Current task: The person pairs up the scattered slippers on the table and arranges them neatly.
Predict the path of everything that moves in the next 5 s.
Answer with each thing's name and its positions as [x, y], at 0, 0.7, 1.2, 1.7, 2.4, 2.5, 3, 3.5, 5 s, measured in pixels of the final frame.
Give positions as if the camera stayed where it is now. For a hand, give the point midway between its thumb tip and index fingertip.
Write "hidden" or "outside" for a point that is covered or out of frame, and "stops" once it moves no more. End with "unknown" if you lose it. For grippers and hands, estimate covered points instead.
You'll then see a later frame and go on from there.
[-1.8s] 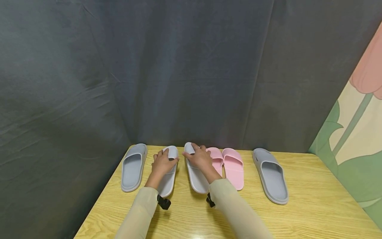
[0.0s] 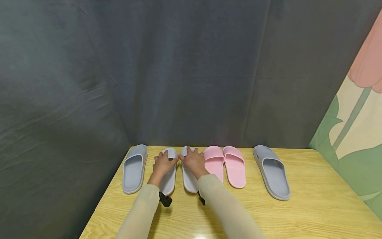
left hand: [176, 154] [177, 154] [178, 153] [180, 150] [176, 151] [175, 151] [168, 151] [165, 151] [158, 152]
right hand: [188, 151] [190, 153] [193, 151] [195, 151] [197, 150] [199, 150] [204, 150] [209, 149] [226, 149]

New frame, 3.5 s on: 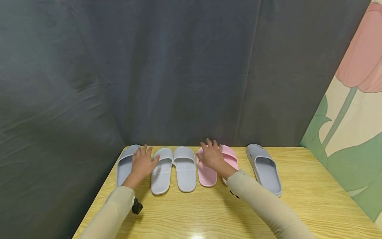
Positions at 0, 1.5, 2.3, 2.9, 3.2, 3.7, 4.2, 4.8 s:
left hand: [159, 151] [152, 152] [147, 153] [144, 152] [142, 152] [141, 153] [139, 155] [139, 156]
right hand: [203, 149] [220, 148] [233, 145] [246, 142] [250, 144] [253, 147] [256, 150] [257, 153]

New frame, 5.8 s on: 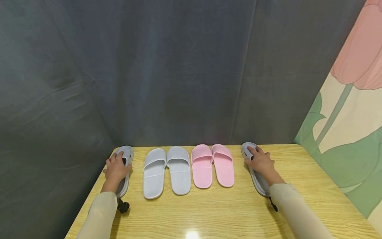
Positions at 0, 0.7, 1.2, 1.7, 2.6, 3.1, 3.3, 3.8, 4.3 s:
thick blue-gray slipper: [121, 171] [121, 172] [122, 172] [123, 172] [127, 171] [129, 171] [131, 171] [138, 171] [144, 173]
thick blue-gray slipper: [258, 169] [259, 169] [263, 168] [265, 168] stops
left hand: [130, 159] [130, 158] [131, 157] [131, 156] [135, 154] [138, 153] [140, 153] [147, 152] [152, 154]
right hand: [252, 153] [253, 152] [257, 151] [260, 150] stops

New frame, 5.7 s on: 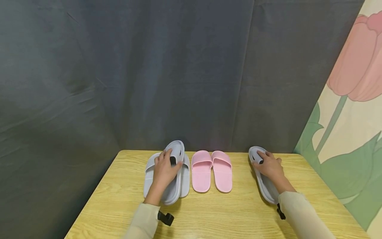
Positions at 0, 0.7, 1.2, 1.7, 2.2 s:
thick blue-gray slipper: [172, 173] [183, 172] [191, 172] [197, 172] [204, 171]
left hand: [180, 155] [192, 155] [199, 155] [205, 154] [213, 154]

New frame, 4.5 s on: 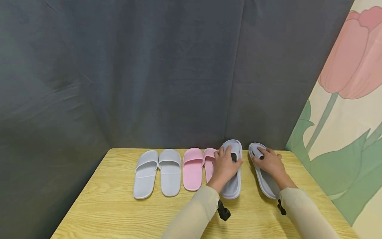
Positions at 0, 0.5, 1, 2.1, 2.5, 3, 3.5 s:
thick blue-gray slipper: [230, 169] [234, 172] [239, 173] [241, 176] stops
left hand: [240, 153] [244, 156] [249, 156] [247, 160] stops

